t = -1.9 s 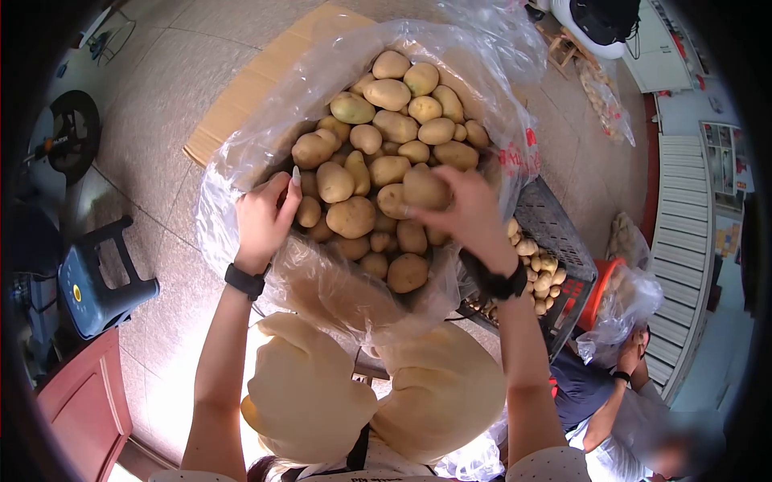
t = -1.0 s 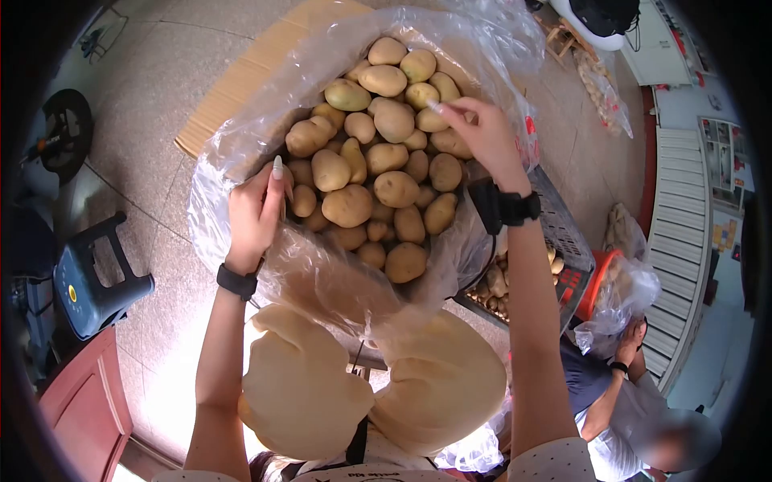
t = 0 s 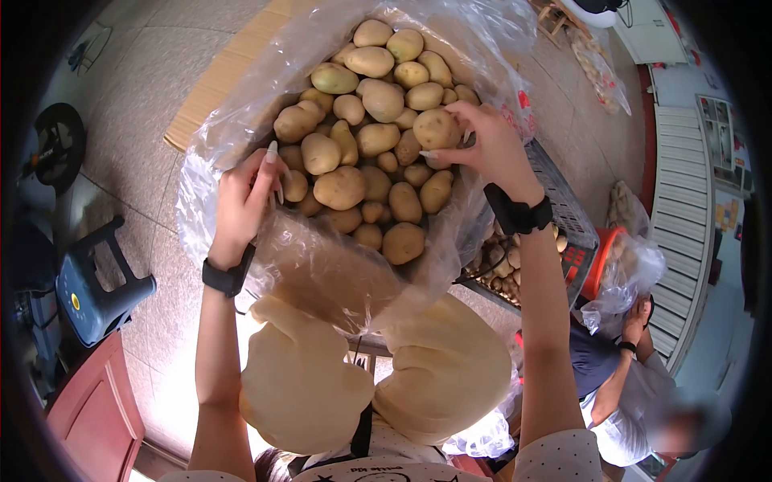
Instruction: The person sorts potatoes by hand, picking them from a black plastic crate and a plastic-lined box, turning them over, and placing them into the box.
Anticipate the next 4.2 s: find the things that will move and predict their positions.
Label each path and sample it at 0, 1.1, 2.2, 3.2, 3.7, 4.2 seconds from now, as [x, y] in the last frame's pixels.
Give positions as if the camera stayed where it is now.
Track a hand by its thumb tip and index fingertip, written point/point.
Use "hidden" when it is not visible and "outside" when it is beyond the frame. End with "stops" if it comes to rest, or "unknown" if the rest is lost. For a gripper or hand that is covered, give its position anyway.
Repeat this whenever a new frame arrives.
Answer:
broad tan potato: [437, 129] [485, 204] [399, 251] [390, 223] stops
left hand: [275, 157]/[278, 171] [368, 205]/[363, 155] [365, 215]/[353, 163] [375, 241]/[387, 188] [324, 172]/[326, 119] [305, 157]/[286, 108]
right hand: [434, 158]/[448, 118] [470, 227]/[485, 197] [411, 265]/[405, 247] [462, 207]/[463, 187] [470, 133]/[468, 117] [384, 110]/[406, 89]

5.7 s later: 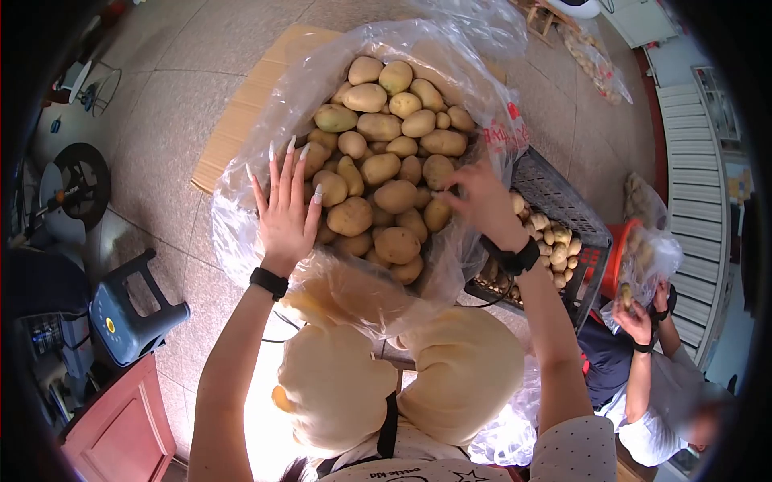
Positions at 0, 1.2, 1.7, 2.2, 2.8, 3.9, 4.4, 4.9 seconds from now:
oval greyish-tan potato: [396, 196] [396, 196] [396, 196] [396, 196] [396, 196] [396, 196] [392, 197] [400, 156]
left hand: [311, 195]/[299, 154] [307, 198]/[298, 157] [311, 197]/[297, 157] [302, 198]/[284, 158] [242, 185]/[220, 158] [231, 201]/[217, 169] stops
right hand: [451, 193]/[452, 181] [446, 187]/[435, 155] [451, 171]/[439, 146] [429, 150]/[433, 139] [344, 162]/[348, 151] [388, 162]/[385, 137] [392, 212]/[401, 178] [397, 177]/[409, 143]

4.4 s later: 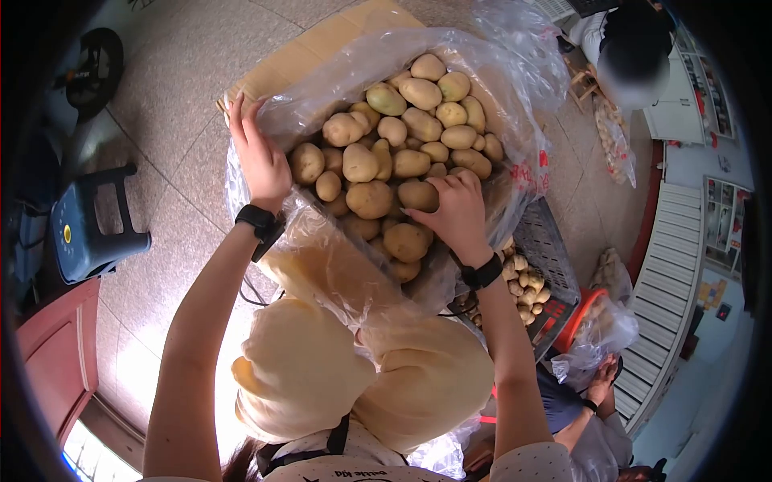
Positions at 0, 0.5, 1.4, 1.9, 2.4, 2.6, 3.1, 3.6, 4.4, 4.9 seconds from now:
large golden potato: [369, 199] [369, 199] [370, 198] [374, 193] [487, 130] [460, 124] [424, 130] [432, 124] [365, 201] [368, 203]
oval greyish-tan potato: [417, 195] [445, 160] hidden hidden [418, 195] stops
right hand: [413, 210]/[434, 180] [435, 179]/[456, 152] [365, 216]/[390, 175] [365, 208]/[396, 167] [472, 143]/[499, 126] [445, 136]/[470, 123] [416, 144]/[431, 119] [417, 143]/[434, 119] [365, 219]/[377, 192] [356, 176]/[378, 150]

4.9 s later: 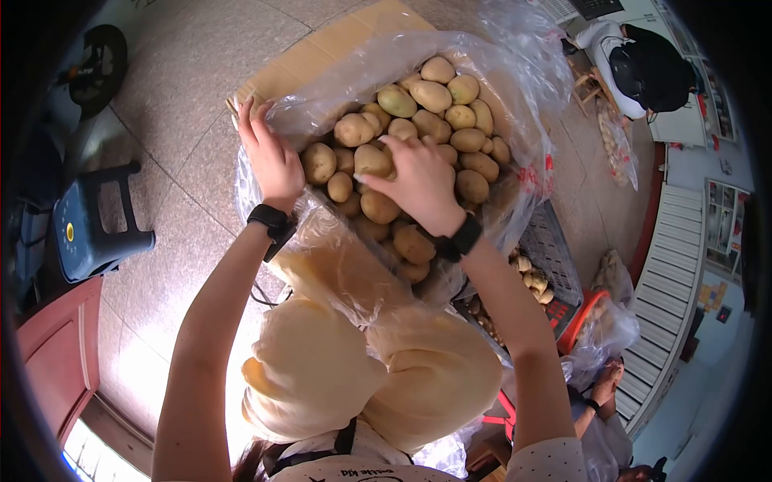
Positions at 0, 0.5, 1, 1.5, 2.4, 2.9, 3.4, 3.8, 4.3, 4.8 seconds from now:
pale pear-shaped potato: [373, 161] [382, 161] [437, 127] [432, 137] stops
left hand: [274, 139]/[270, 102] [271, 137]/[267, 102] [271, 137]/[269, 102] [271, 135]/[271, 101] [273, 137]/[270, 100] [257, 123]/[252, 90] [167, 215]/[234, 236] [605, 391]/[602, 379] [577, 479]/[570, 478] outside/[592, 480]
right hand: [368, 177]/[390, 152] [392, 159]/[395, 152] [441, 138]/[448, 116] [436, 143]/[441, 126] [369, 218]/[394, 176] [451, 251]/[473, 214] [546, 363]/[544, 349] [550, 368]/[543, 360] [507, 361]/[506, 356] [479, 370]/[484, 360]

